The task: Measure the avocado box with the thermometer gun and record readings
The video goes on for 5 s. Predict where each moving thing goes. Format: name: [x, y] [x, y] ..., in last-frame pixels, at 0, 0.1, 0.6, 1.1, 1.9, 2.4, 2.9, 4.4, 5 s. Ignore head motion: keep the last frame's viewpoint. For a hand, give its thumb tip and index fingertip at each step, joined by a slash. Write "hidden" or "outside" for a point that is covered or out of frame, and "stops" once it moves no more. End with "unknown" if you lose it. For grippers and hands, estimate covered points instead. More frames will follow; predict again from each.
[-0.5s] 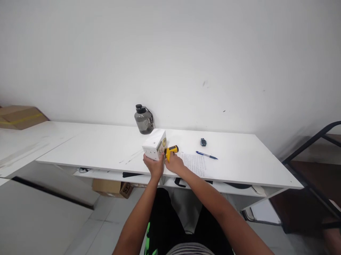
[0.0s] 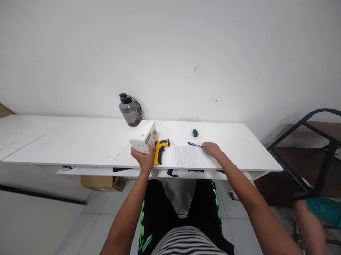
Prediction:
blue pen: [197, 145] [197, 145] [212, 159] [210, 157] stops
right hand: [203, 146]/[203, 146] [206, 147]/[205, 147] [199, 154]/[199, 160] [199, 154]/[203, 162] [199, 154]/[200, 161] [199, 155]/[200, 161] [200, 154]/[200, 160] [200, 154]/[203, 161] [201, 152]/[201, 158]

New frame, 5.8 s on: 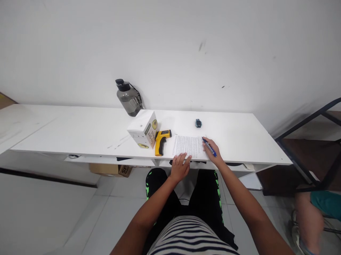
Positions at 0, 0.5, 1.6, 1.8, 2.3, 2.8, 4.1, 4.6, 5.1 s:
blue pen: [209, 147] [200, 144] [199, 142] [199, 142] [199, 142] [198, 142] [198, 142] [197, 145] [197, 145]
left hand: [188, 164]/[191, 156] [188, 164]/[191, 156] [189, 166]/[191, 156] [189, 166]/[191, 157] [188, 166]/[191, 157] [188, 165]/[191, 157] [151, 141]/[130, 138] [152, 140]/[133, 135] [151, 140]/[133, 135]
right hand: [204, 143]/[203, 138] [205, 144]/[204, 137] [205, 144]/[204, 137] [205, 144]/[203, 137] [205, 145]/[203, 137] [205, 145]/[203, 137] [182, 141]/[182, 138] unknown

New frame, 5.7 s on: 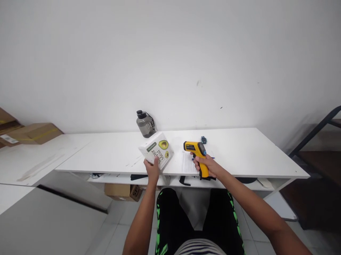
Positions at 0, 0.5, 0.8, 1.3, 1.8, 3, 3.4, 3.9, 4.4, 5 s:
white avocado box: [157, 150] [169, 159] [170, 162] [170, 163] [169, 166] [168, 163] [163, 146] stops
yellow thermometer gun: [199, 155] [198, 165] [197, 169] [196, 170] [197, 173] [196, 173] [198, 167] [199, 165] [197, 166] [194, 167]
left hand: [157, 157]/[151, 156] [163, 165]/[156, 158] [165, 170]/[153, 160] [165, 173]/[152, 162] [163, 178]/[149, 164] [161, 176]/[150, 164] [164, 154]/[153, 150] [166, 156]/[155, 152] stops
right hand: [196, 157]/[191, 154] [197, 175]/[196, 170] [199, 181]/[195, 173] [199, 183]/[194, 174] [198, 185]/[193, 176] [192, 186]/[192, 172] [199, 175]/[197, 161] [199, 169]/[199, 158] [196, 173]/[197, 159] [193, 178]/[195, 162]

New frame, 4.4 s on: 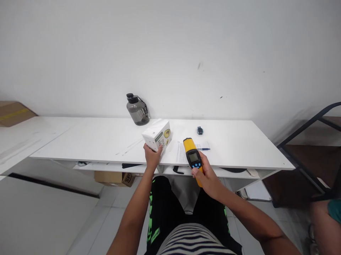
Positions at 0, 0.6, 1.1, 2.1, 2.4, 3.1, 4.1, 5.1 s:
white avocado box: [157, 135] [157, 136] [157, 135] [157, 135] [157, 135] [158, 135] [156, 135] [158, 146]
yellow thermometer gun: [193, 158] [191, 159] [191, 158] [191, 159] [190, 160] [190, 162] [180, 158] [172, 154]
left hand: [161, 146]/[149, 142] [161, 146]/[149, 142] [161, 146]/[149, 141] [161, 146]/[149, 141] [161, 146]/[149, 141] [162, 146]/[149, 141] [161, 146]/[148, 141] [148, 152]/[146, 144]
right hand: [193, 167]/[194, 151] [190, 171]/[192, 154] [192, 169]/[189, 156] [194, 168]/[189, 161] [194, 168]/[188, 162] [194, 169]/[189, 167] [180, 169]/[184, 154] [173, 167]/[170, 156]

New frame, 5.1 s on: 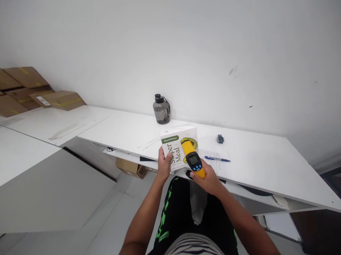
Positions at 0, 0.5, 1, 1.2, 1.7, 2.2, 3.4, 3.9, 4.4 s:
white avocado box: [178, 147] [179, 138] [177, 136] stops
yellow thermometer gun: [193, 159] [217, 159] [245, 158] [255, 157] [251, 151] [246, 154] stops
blue pen: [217, 159] [217, 159] [217, 159] [217, 159] [217, 159] [226, 160] [244, 161] stops
left hand: [169, 152]/[167, 144] [173, 142]/[168, 138] [178, 145]/[167, 138] [178, 145]/[167, 140] [178, 146]/[167, 141] [178, 144]/[167, 138] [206, 173]/[211, 168] stops

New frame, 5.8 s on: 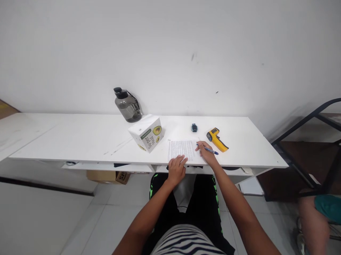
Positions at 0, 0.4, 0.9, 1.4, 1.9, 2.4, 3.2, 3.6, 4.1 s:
white avocado box: [146, 133] [146, 133] [146, 133] [146, 133] [146, 133] [145, 132] [158, 154] [160, 155] [155, 149]
yellow thermometer gun: [216, 139] [216, 139] [216, 139] [216, 139] [213, 137] [208, 152] [183, 178] stops
blue pen: [208, 149] [210, 149] [194, 154] [182, 154] stops
left hand: [183, 166]/[187, 158] [182, 166]/[187, 160] [180, 167]/[187, 160] [181, 168]/[187, 160] [161, 150]/[159, 142] [146, 139]/[133, 134] [149, 171]/[133, 146] [152, 172]/[134, 149] [150, 166]/[135, 147]
right hand: [199, 143]/[196, 143] [205, 143]/[206, 137] [199, 149]/[196, 139] [196, 148]/[196, 137] [210, 142]/[218, 138] [207, 164]/[206, 161] [192, 193]/[183, 172] [193, 194]/[186, 174] [187, 197]/[185, 177]

